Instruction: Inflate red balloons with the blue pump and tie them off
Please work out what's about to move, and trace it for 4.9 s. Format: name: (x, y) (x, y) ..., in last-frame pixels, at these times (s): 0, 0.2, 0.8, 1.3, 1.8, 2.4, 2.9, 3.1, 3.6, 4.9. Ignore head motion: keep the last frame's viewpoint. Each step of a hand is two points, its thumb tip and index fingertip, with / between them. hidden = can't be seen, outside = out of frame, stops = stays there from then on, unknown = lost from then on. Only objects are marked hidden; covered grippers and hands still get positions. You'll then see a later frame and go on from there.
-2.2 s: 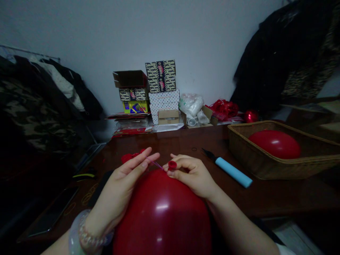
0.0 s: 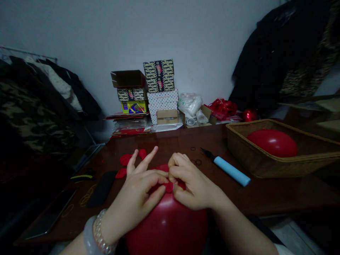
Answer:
inflated red balloon: (167, 218) (167, 218) (163, 217) (159, 213) (165, 215) (162, 210) (160, 191) (158, 194) (161, 209) (161, 215)
pink rubber band: hidden hidden hidden (163, 176) (169, 174) (161, 179) hidden hidden hidden (158, 184)
left hand: (162, 186)/(167, 189) (163, 187)/(170, 188) (158, 180)/(161, 183) (150, 176)/(153, 177) (159, 187)/(164, 186) (152, 181)/(156, 182) (154, 186)/(162, 186) (150, 186)/(160, 184) (153, 190)/(164, 185) (145, 184)/(152, 189)
right hand: (176, 188)/(177, 189) (177, 190)/(183, 190) (166, 184)/(179, 189) (176, 184)/(177, 188) (172, 166)/(164, 158) (156, 190)/(151, 170) (163, 184)/(154, 179) (161, 184)/(156, 184) (166, 187)/(162, 189) (167, 186)/(163, 184)

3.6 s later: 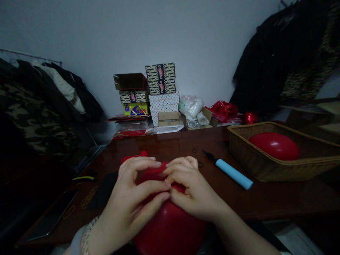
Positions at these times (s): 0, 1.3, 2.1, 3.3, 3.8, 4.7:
inflated red balloon: (167, 211) (167, 217) (173, 212) (154, 188) (150, 166) (156, 161)
left hand: (158, 192)/(170, 187) (150, 186)/(157, 191) (166, 182)/(172, 179) (125, 163)/(124, 160) (112, 165)/(108, 165) (141, 181)/(127, 162)
right hand: (171, 190)/(167, 191) (172, 188)/(169, 187) (172, 183)/(169, 181) (165, 202)/(167, 154) (175, 183)/(182, 144) (174, 185)/(185, 147)

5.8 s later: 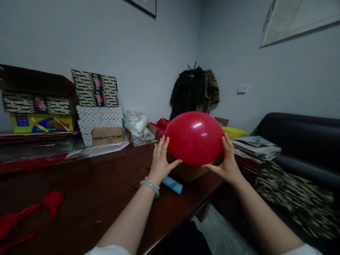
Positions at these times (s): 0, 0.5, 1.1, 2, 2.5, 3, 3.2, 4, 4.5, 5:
inflated red balloon: (194, 138) (197, 140) (193, 139) (188, 140) stops
small limp red balloon: (8, 247) (8, 247) (8, 247) (8, 247) (8, 247) (8, 247) (8, 247) (8, 247) outside (35, 240)
left hand: (180, 160)/(169, 138) (186, 154)/(176, 136) (190, 158)/(184, 139) (190, 159)/(187, 141) (183, 166)/(177, 147) (136, 195)/(132, 174) (101, 216)/(98, 191) (11, 252)/(10, 238) outside (11, 242)/(17, 239)

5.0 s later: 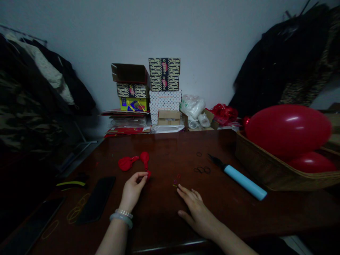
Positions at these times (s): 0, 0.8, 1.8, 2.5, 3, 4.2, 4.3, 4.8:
small limp red balloon: (143, 177) (179, 201) (170, 188) (171, 188) (168, 186) (159, 183) (158, 183) (155, 180)
blue hand pump: (242, 180) (242, 180) (242, 180) (242, 180) (242, 180) (238, 179) (238, 179) (205, 177)
left hand: (147, 176)/(147, 175) (181, 194)/(179, 190) (171, 185)/(178, 187) (179, 191)/(181, 184) (171, 186)/(173, 186) (158, 184)/(159, 178) (157, 184)/(158, 178) (153, 181)/(154, 175)
right hand: (182, 212)/(177, 190) (186, 202)/(184, 187) (190, 201)/(182, 198) (182, 200)/(183, 203) (191, 187)/(190, 186) (231, 180)/(237, 170) (232, 181)/(237, 171) (205, 183)/(203, 166)

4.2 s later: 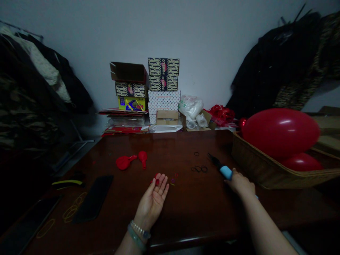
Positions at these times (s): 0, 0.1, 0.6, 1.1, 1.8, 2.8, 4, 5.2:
small limp red balloon: (157, 182) (156, 181) (153, 178) (147, 176) (143, 177) (145, 178) (136, 186) (133, 190)
blue hand pump: (233, 178) (233, 178) (202, 175) (192, 186) (191, 187) (190, 188) (179, 202) (178, 207)
left hand: (156, 182)/(157, 176) (155, 182)/(156, 176) (152, 179)/(152, 173) (146, 178)/(147, 172) (149, 177)/(150, 173) (157, 177)/(151, 170) (143, 173)/(157, 170) (143, 174)/(144, 192)
right hand: (227, 178)/(233, 169) (228, 179)/(233, 169) (201, 181)/(200, 165) (194, 192)/(188, 175) (194, 194)/(186, 178) (191, 195)/(185, 178) (181, 215)/(173, 190) (180, 222)/(172, 192)

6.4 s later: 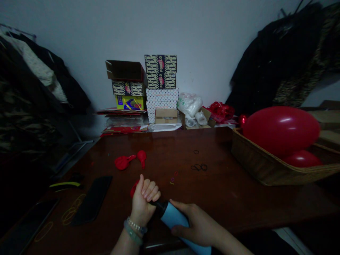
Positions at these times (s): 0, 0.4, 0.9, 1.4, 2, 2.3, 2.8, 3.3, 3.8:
small limp red balloon: (134, 190) (129, 190) (122, 191) (113, 196) (115, 197) (113, 194) (111, 187) (118, 187) (118, 185)
blue hand pump: (178, 222) (178, 215) (181, 208) (182, 198) (182, 201) (181, 202) (179, 203) (177, 203) (174, 204)
right hand: (175, 234)/(169, 200) (175, 233)/(168, 208) (180, 226)/(174, 197) (183, 208)/(179, 185) (181, 211)/(179, 189) (180, 211)/(178, 190) (179, 214)/(176, 191) (177, 213)/(174, 191) (173, 214)/(172, 192)

